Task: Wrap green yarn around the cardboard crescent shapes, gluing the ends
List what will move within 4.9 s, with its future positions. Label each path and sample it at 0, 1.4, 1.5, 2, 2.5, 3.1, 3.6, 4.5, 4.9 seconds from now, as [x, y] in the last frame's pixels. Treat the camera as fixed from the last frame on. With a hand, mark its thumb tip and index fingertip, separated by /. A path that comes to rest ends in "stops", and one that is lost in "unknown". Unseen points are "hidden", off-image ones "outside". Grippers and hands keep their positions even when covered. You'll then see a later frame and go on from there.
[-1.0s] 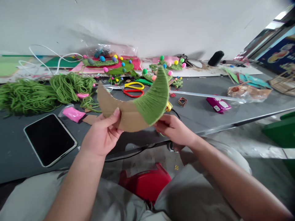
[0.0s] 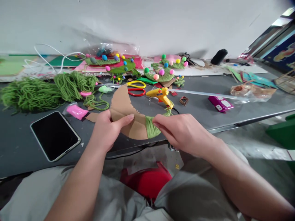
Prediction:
yarn-wrapped cardboard crescent: hidden [145, 133] [147, 138] [145, 131] [133, 115] [127, 110] [146, 137] [134, 116] [126, 110]
right hand: [161, 127]/[161, 129] [156, 124]/[153, 121] [157, 118]/[155, 120] [158, 122]/[158, 128] [161, 125]/[152, 120] [152, 124]/[147, 125] [153, 115]/[152, 117] [153, 131]/[148, 132] [149, 124]/[146, 129]

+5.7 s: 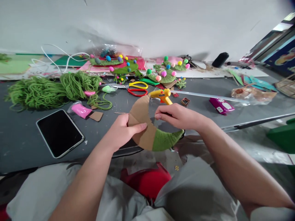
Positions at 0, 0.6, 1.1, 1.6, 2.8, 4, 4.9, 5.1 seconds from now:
yarn-wrapped cardboard crescent: [149, 137] [135, 111] [135, 110] [155, 112] [150, 121] [149, 125] [140, 120] [134, 115]
yellow hot glue gun: [163, 95] [163, 95] [163, 95] [163, 95] [163, 95] [163, 95] [171, 94] [172, 94]
left hand: [149, 123]/[147, 119] [133, 105]/[127, 103] [126, 105]/[124, 101] [144, 115]/[147, 116] [149, 119]/[148, 117] [149, 122]/[148, 124] [137, 113]/[136, 114] [133, 109]/[132, 112]
right hand: [158, 116]/[159, 121] [153, 126]/[149, 126] [153, 122]/[151, 128] [155, 121]/[153, 120] [154, 123]/[154, 129] [153, 123]/[156, 129] unknown

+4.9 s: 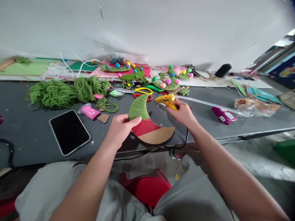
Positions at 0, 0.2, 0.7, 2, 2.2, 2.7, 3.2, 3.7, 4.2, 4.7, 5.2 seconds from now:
yarn-wrapped cardboard crescent: [144, 124] [139, 119] [138, 114] [139, 114] [139, 114] [132, 114] [139, 119] [146, 124] [149, 124] stops
yellow hot glue gun: [175, 101] [175, 101] [173, 117] [171, 117] [179, 108] [171, 106] stops
left hand: [142, 117]/[141, 118] [138, 113]/[137, 116] [138, 111]/[138, 111] [139, 112]/[138, 111] [139, 112]/[139, 111] [132, 112]/[131, 109] [139, 115]/[139, 114] [147, 120]/[145, 124] [150, 121]/[149, 125] stops

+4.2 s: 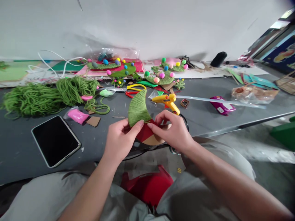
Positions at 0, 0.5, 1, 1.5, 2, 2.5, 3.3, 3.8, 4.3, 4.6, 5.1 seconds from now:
yarn-wrapped cardboard crescent: [143, 125] [144, 126] [144, 126] [145, 126] [146, 126] [146, 125] [145, 126] [48, 127] [27, 146] [46, 141] [67, 128]
loose green yarn strand: [100, 108] [100, 108] [100, 108] [100, 108] [100, 108] [100, 108] [100, 108] [100, 108] [100, 108] [95, 109] [89, 84]
left hand: [143, 122]/[143, 125] [145, 123]/[143, 125] [145, 123]/[143, 127] [146, 124]/[144, 126] [147, 125]/[145, 126] [144, 124]/[142, 128] [144, 125]/[142, 131] [38, 120]/[33, 117] [24, 136]/[18, 135] [43, 133]/[39, 132] [56, 124]/[63, 122]
right hand: [151, 124]/[159, 126] [155, 125]/[153, 123] [153, 125]/[153, 126] [156, 123]/[156, 126] [156, 123]/[157, 125] [157, 123]/[159, 119] [154, 124]/[163, 124] [125, 109]/[123, 109] [96, 103]/[97, 105] [92, 108]/[95, 109] [99, 41]/[91, 34]

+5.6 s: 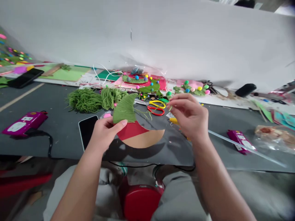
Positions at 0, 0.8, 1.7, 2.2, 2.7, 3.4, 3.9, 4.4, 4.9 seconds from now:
yarn-wrapped cardboard crescent: [129, 125] [150, 129] stops
loose green yarn strand: [147, 114] [132, 115] stops
left hand: [127, 121]/[126, 120] [150, 127]/[148, 127] [151, 127]/[150, 128] [151, 128]/[149, 128] [151, 127]/[151, 127] [152, 131]/[152, 127] [151, 128]/[149, 128] [153, 131]/[152, 129] [149, 128]/[149, 127]
right hand: [171, 106]/[168, 105] [160, 129]/[156, 130] [159, 128]/[158, 131] [158, 129]/[158, 131] [156, 130]/[160, 132] [157, 129]/[160, 132] [157, 131]/[159, 133] [157, 131]/[161, 134] [160, 129]/[159, 130]

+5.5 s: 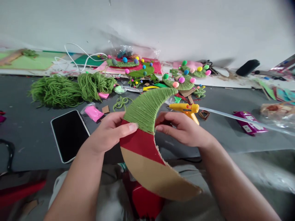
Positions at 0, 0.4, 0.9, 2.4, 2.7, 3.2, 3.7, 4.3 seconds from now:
yarn-wrapped cardboard crescent: [140, 138] [141, 166] [146, 164] [134, 128] [136, 128] [132, 125] [113, 135] [112, 134]
loose green yarn strand: [121, 103] [126, 106] [125, 107] [153, 109] [156, 109] [156, 105] [158, 133] [144, 131]
left hand: [138, 124]/[140, 120] [148, 153]/[149, 156] [154, 153]/[153, 146] [133, 119]/[133, 109] [133, 119]/[134, 109] [131, 110]/[133, 98] [124, 120]/[125, 106] [120, 120]/[123, 103]
right hand: [158, 128]/[155, 131] [151, 136]/[151, 137] [146, 129]/[147, 132] [157, 130]/[156, 135] [158, 130]/[156, 135] [155, 122]/[149, 121] [155, 118]/[165, 91] [149, 126]/[146, 120]

